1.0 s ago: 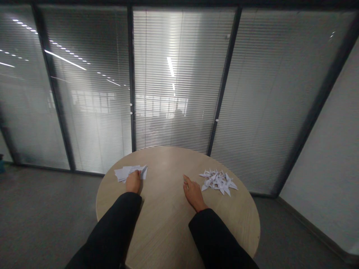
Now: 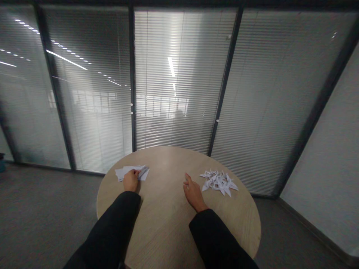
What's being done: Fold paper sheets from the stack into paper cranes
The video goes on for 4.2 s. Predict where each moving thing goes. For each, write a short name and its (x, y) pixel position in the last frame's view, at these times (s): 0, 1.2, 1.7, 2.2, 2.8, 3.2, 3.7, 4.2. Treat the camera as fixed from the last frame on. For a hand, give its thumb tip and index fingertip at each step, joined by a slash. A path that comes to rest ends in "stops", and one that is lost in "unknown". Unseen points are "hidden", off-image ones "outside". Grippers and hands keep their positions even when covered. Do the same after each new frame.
square white paper sheet with print on one side: (142, 173) (160, 169) (172, 181) (172, 182) (171, 183) (172, 179) (176, 175) (170, 177)
left hand: (139, 170)/(138, 173) (149, 165)/(150, 171) (161, 170)/(164, 176) (169, 179)/(166, 176) (166, 177)/(166, 176) (164, 177)/(166, 173) (167, 176)/(166, 173) (167, 171)/(171, 171)
right hand: (186, 185)/(185, 174) (179, 180)/(183, 170) (182, 178)/(182, 178) (182, 180)/(182, 176) (181, 183)/(180, 179) (181, 181)/(180, 179) (185, 178)/(185, 176) (180, 180)/(177, 178)

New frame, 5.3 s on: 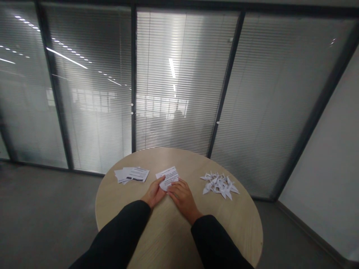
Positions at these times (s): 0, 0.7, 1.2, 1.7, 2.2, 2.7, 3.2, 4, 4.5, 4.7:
square white paper sheet with print on one side: (168, 179) (177, 185) (176, 185) (175, 184) (175, 184) (175, 184) (175, 184) (175, 187) (174, 188) (173, 189)
left hand: (166, 177)/(172, 173) (178, 189)/(181, 181) (178, 190)/(180, 181) (178, 188)/(178, 182) (178, 187)/(177, 184) (177, 187)/(176, 184) (177, 187)/(177, 184) (169, 178)/(169, 178) (165, 174)/(165, 180) (163, 174)/(163, 182)
right hand: (169, 193)/(166, 191) (182, 182)/(182, 182) (181, 183)/(184, 181) (180, 183)/(181, 183) (180, 183)/(181, 184) (181, 183)/(180, 185) (181, 183)/(180, 185) (181, 183)/(180, 186) stops

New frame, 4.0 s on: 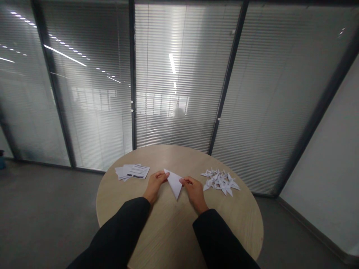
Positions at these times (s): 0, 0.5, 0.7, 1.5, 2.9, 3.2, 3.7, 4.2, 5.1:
square white paper sheet with print on one side: (174, 183) (174, 184) (173, 186) (174, 185) (176, 181) (177, 179) (178, 179) stops
left hand: (169, 174)/(169, 174) (165, 170)/(165, 176) (163, 170)/(163, 178) (170, 174)/(172, 180) (178, 182)/(179, 187) (179, 183)/(181, 190) (179, 184)/(182, 192) (180, 185)/(182, 194) (181, 190)/(181, 196)

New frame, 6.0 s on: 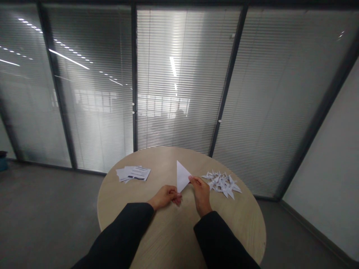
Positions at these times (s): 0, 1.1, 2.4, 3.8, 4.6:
square white paper sheet with print on one side: (182, 176) (177, 180) (175, 187) (173, 192) (174, 186)
left hand: (183, 195)/(180, 199) (181, 189)/(181, 194) (174, 180)/(174, 187) (166, 173)/(170, 178) (169, 177)/(164, 170)
right hand: (190, 177)/(188, 179) (184, 179)/(183, 182) (181, 182)/(181, 186) (179, 186)/(179, 190) (180, 185)/(180, 191)

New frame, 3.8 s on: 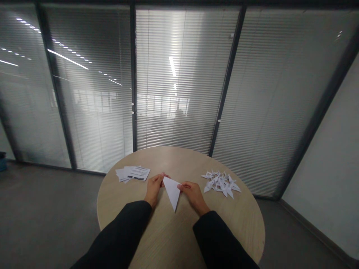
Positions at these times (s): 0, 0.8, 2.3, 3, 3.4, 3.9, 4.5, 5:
square white paper sheet with print on one side: (173, 191) (173, 185) (177, 182) (176, 181) stops
left hand: (165, 173)/(169, 178) (168, 177)/(163, 170) (180, 194)/(176, 174) (179, 190)/(176, 174) (175, 183)/(173, 173) (172, 179)/(172, 175) stops
right hand: (178, 185)/(178, 189) (179, 185)/(179, 190) (178, 185)/(179, 190) (178, 184)/(180, 189) (180, 182)/(181, 187) (182, 181)/(183, 187) (184, 180)/(184, 185) (184, 180)/(184, 185)

